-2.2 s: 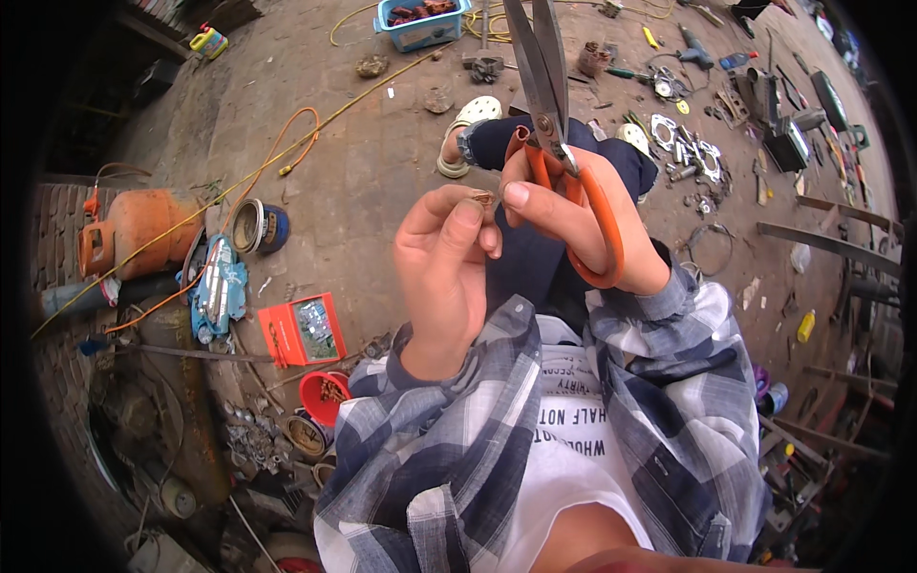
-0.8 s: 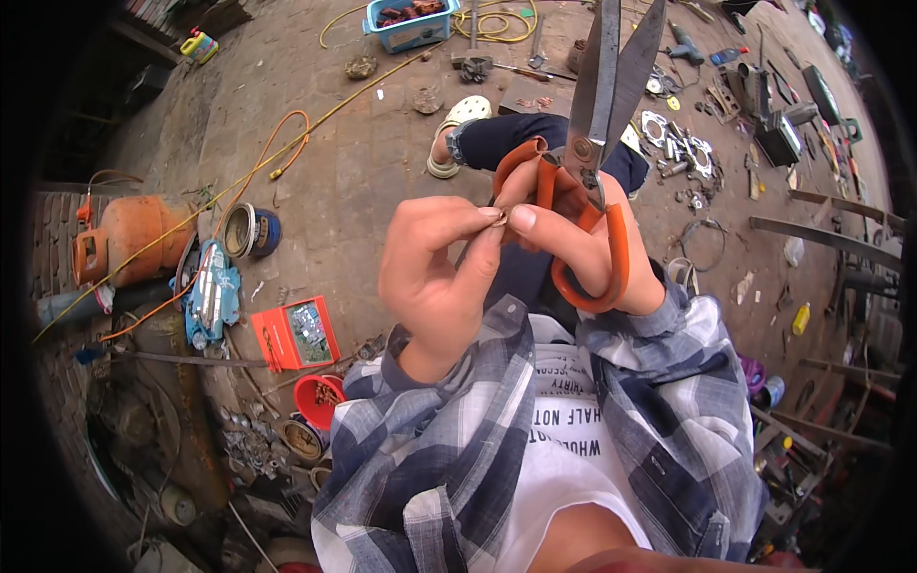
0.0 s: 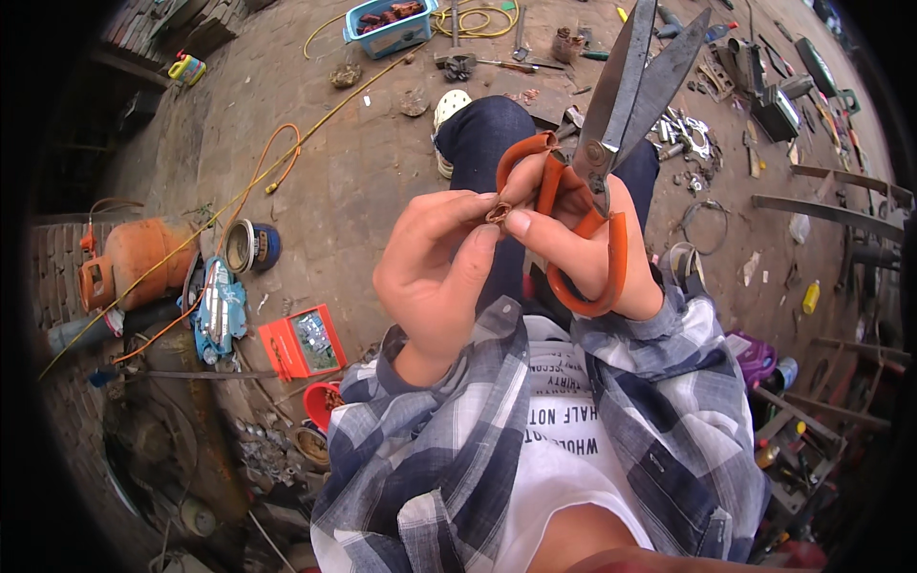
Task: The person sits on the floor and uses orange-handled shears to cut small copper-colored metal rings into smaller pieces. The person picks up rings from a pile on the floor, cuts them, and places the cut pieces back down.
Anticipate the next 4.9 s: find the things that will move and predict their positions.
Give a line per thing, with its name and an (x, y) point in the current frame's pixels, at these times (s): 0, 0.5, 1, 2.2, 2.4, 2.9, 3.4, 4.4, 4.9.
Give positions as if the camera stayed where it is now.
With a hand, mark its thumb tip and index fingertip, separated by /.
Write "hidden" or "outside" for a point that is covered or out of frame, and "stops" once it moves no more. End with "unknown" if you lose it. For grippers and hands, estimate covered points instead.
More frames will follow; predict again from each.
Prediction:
orange-handled shears: (593, 158) (592, 151) (578, 151) (583, 164) (582, 172) (565, 182) (520, 192) (437, 212) (437, 210)
small copper wire coil: (499, 213) (517, 207) (518, 210) (503, 208) (506, 207) (505, 203) (481, 184) hidden hidden
left hand: (484, 226)/(482, 201) (507, 221)/(507, 213) (510, 224)/(513, 212) (499, 222)/(494, 207) (499, 220)/(493, 205) (495, 216)/(488, 204) (482, 202)/(469, 192) (372, 216)/(357, 203) (368, 220)/(357, 204)
right hand: (515, 220)/(515, 199) (533, 206)/(529, 211) (538, 199)/(531, 212) (516, 212)/(521, 203) (517, 208)/(518, 197) (514, 207)/(516, 194) (495, 193)/(502, 180) (427, 255)/(460, 190) (432, 256)/(464, 189)

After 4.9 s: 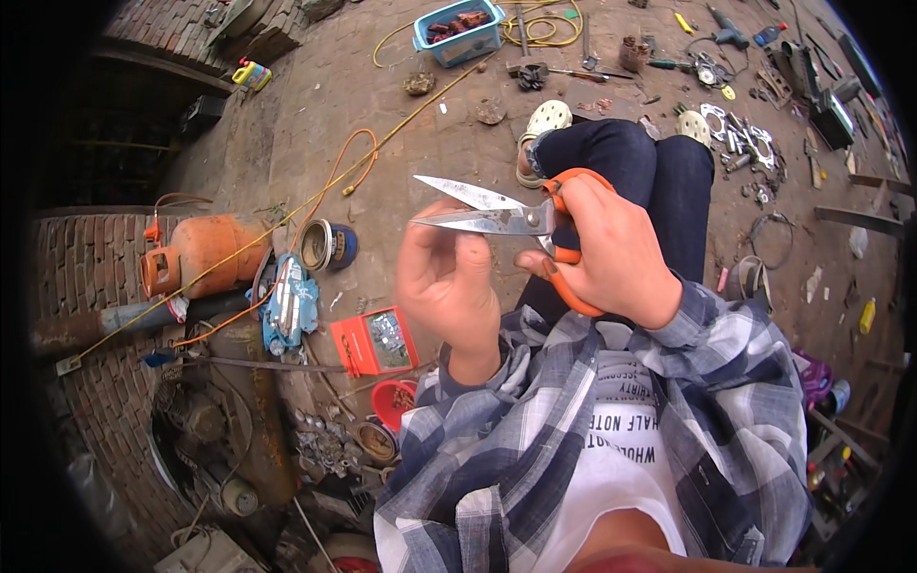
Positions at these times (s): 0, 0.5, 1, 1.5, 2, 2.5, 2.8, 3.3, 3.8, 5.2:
orange-handled shears: (533, 219) (536, 220) (559, 217) (569, 185) (577, 157) (593, 159) (578, 171) (573, 151) (561, 156) (561, 218)
small copper wire coil: hidden hidden (466, 211) (484, 212) (526, 215) (533, 214) (534, 221) (543, 229) (543, 232) (489, 220)
left hand: (472, 226)/(460, 211) (472, 229)/(451, 203) (461, 224)/(456, 205) (471, 223)/(475, 207) (516, 236)/(515, 213) (515, 224)/(517, 203) (526, 232)/(524, 209) (538, 244)/(533, 222) (544, 238)/(539, 219) (489, 226)/(478, 207)
right hand: (527, 264)/(558, 200) (527, 263)/(564, 205) (530, 260)/(569, 235) (534, 230)/(547, 234) (542, 230)/(540, 229) (551, 223)/(549, 219) (551, 230)/(549, 226) (563, 231)/(561, 242) (563, 232)/(558, 245) (545, 266)/(578, 200)

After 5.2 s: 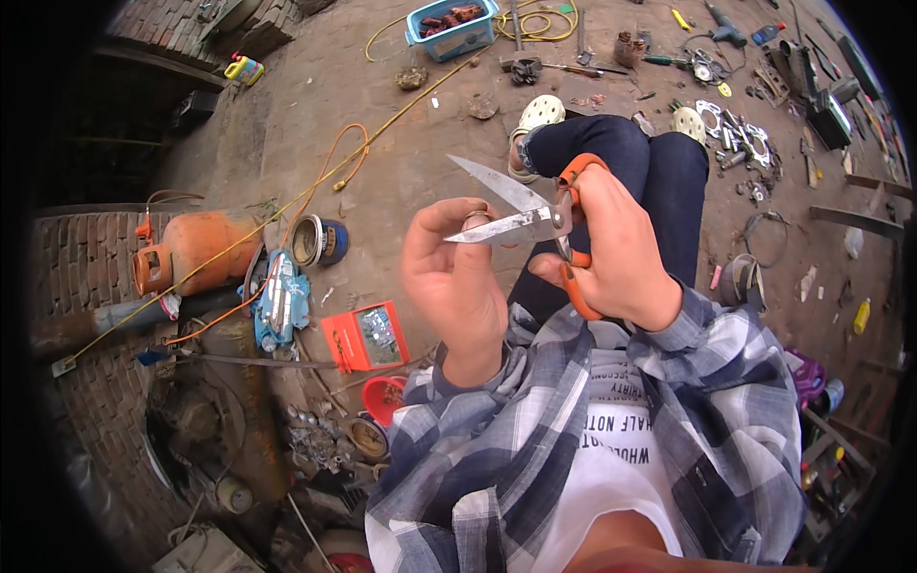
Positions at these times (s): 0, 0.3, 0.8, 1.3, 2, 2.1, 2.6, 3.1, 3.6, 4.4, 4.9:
orange-handled shears: (552, 216) (541, 222) (535, 219) (532, 214) (529, 214) (529, 212) (528, 209) (542, 207) (550, 209) (571, 134) (576, 133)
small copper wire coil: (477, 218) hidden hidden hidden hidden hidden hidden (477, 204) (484, 202) (510, 224) (514, 227)
left hand: (477, 224)/(466, 205) (482, 231)/(464, 211) (477, 229)/(466, 215) (469, 226)/(464, 215) (464, 228)/(459, 211) (464, 226)/(459, 208) (465, 221)/(461, 206) (464, 213)/(471, 201) (476, 216)/(480, 197) (505, 230)/(505, 225) (507, 235)/(508, 231)
right hand: (534, 264)/(569, 198) (527, 258)/(565, 192) (522, 258)/(563, 198) (525, 255)/(565, 195) (524, 257)/(561, 195) (524, 255)/(562, 193) (527, 250)/(561, 191) (522, 248)/(553, 206) (524, 242)/(554, 224) (532, 218)/(535, 205) (540, 220)/(538, 216)

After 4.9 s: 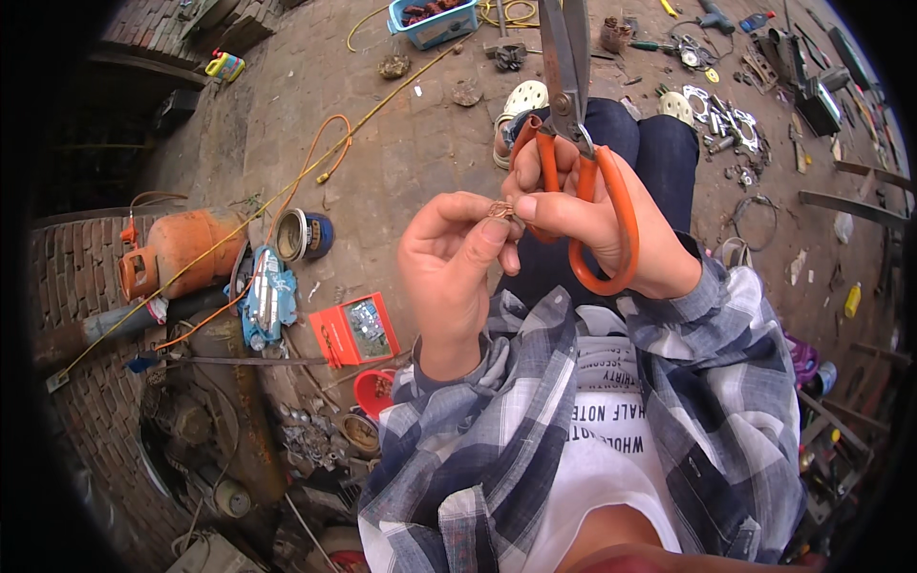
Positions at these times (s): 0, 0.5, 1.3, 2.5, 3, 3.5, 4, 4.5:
orange-handled shears: (565, 112) (574, 111) (582, 105) (800, 114) (794, 133) (781, 127) (760, 110) (755, 115)
small copper wire coil: (502, 211) (510, 209) (519, 198) (617, 41) (617, 34) hidden hidden hidden
left hand: (495, 219)/(495, 215) (505, 220)/(493, 213) (510, 203)/(504, 185) (615, 34)/(613, 38) (615, 31)/(612, 31) (566, 70)/(566, 72) (565, 94)/(563, 88) (566, 98)/(564, 95)
right hand: (528, 202)/(526, 198) (538, 201)/(534, 195) (547, 177)/(548, 187) (789, 120)/(779, 122) (788, 133)/(783, 147) (779, 129)/(771, 146) (757, 112)/(753, 130) (751, 117)/(746, 134)

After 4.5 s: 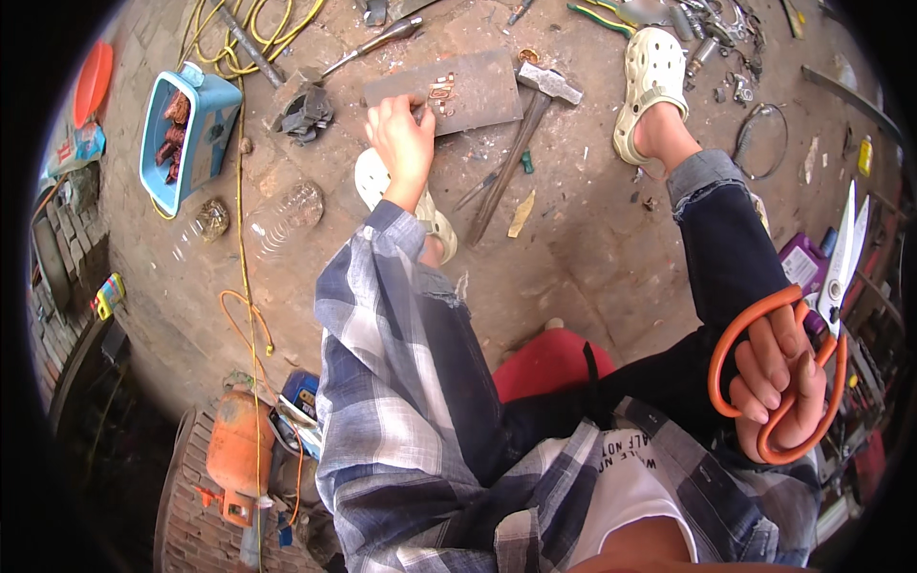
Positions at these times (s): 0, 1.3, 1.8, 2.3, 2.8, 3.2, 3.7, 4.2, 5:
orange-handled shears: (831, 297) (824, 319) (839, 370) (847, 365) (875, 364) (877, 349) (844, 328) (832, 294) (832, 294)
small copper wire piece: (420, 109) hidden hidden hidden outside outside hidden hidden hidden
left hand: (425, 109)/(419, 106) (535, 306)/(568, 350) (655, 488)/(689, 506) (687, 486)/(697, 459) outside outside (418, 7)/outside (478, 13)/outside outside
right hand: (815, 351)/(792, 346) (742, 415)/(728, 383) (718, 475)/(723, 446) (730, 463)/(741, 441) (824, 410)/(823, 394) (846, 405)/(831, 377) (809, 395)/(797, 374) (808, 342)/(794, 335) (814, 346)/(800, 337)

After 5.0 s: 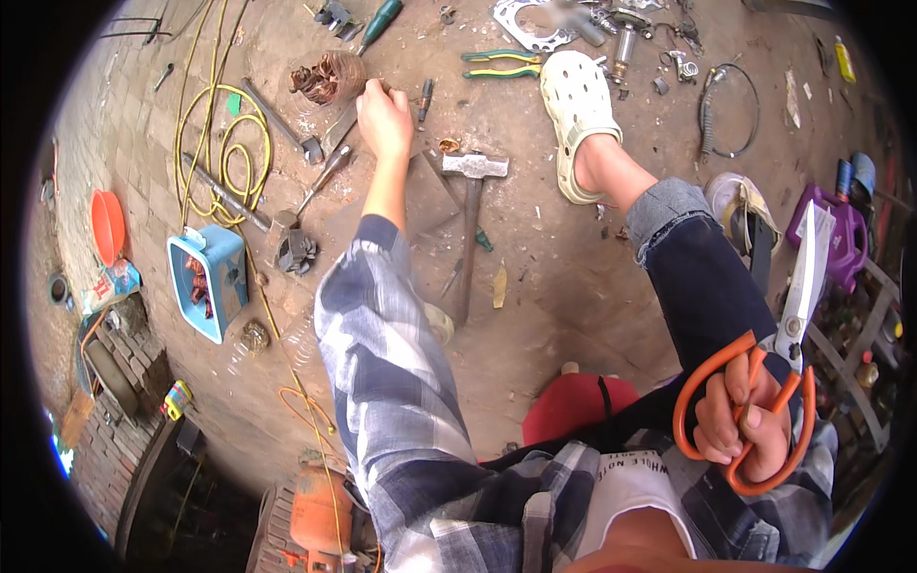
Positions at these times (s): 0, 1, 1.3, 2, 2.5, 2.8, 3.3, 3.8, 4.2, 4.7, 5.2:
orange-handled shears: (791, 332) (763, 357) (756, 362) (702, 387) (658, 405) (669, 401) (680, 397) (678, 392) (644, 460) (481, 544) outside
small copper wire ring: (449, 145) (412, 145) (400, 146) (347, 279) (360, 252) (352, 252) (364, 243) (343, 271) (320, 396) outside outside
left hand: (393, 93)/(386, 91) (453, 139)/(447, 132) (399, 140)/(391, 136) (343, 267)/(352, 267) (373, 245)/(361, 237) (367, 246)/(355, 239) (376, 237)/(370, 233) (356, 259)/(356, 252) (347, 353)/(341, 333) outside outside
right hand: (754, 410)/(746, 392) (713, 435)/(711, 416) (708, 445)/(706, 424) (664, 454)/(666, 431) (623, 472)/(633, 445) (627, 472)/(641, 445) (640, 469)/(651, 444) (640, 463)/(644, 441) (601, 533)/(602, 488) (492, 555)/(488, 540) outside

